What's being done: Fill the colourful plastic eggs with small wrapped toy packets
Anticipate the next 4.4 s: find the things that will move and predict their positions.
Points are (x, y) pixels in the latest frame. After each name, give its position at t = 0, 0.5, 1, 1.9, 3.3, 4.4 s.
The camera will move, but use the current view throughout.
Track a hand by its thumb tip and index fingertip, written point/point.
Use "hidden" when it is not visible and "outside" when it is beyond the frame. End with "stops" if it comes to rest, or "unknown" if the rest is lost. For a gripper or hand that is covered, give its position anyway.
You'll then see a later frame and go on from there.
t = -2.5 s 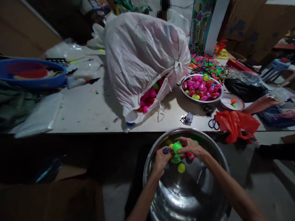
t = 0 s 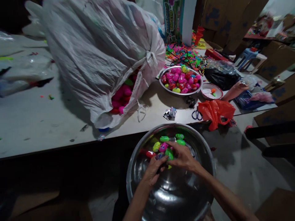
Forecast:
green plastic egg: (169, 154) (193, 157) (193, 157) (193, 157) (193, 157) hidden
pink plastic egg: (122, 110) (122, 110) (123, 109) (168, 140) (163, 147) (160, 160)
bunch of small wrapped toy packets: (159, 157) (139, 156) (142, 155) (146, 153) hidden (137, 160)
left hand: (167, 156)/(166, 157) (147, 151)/(149, 149) unknown

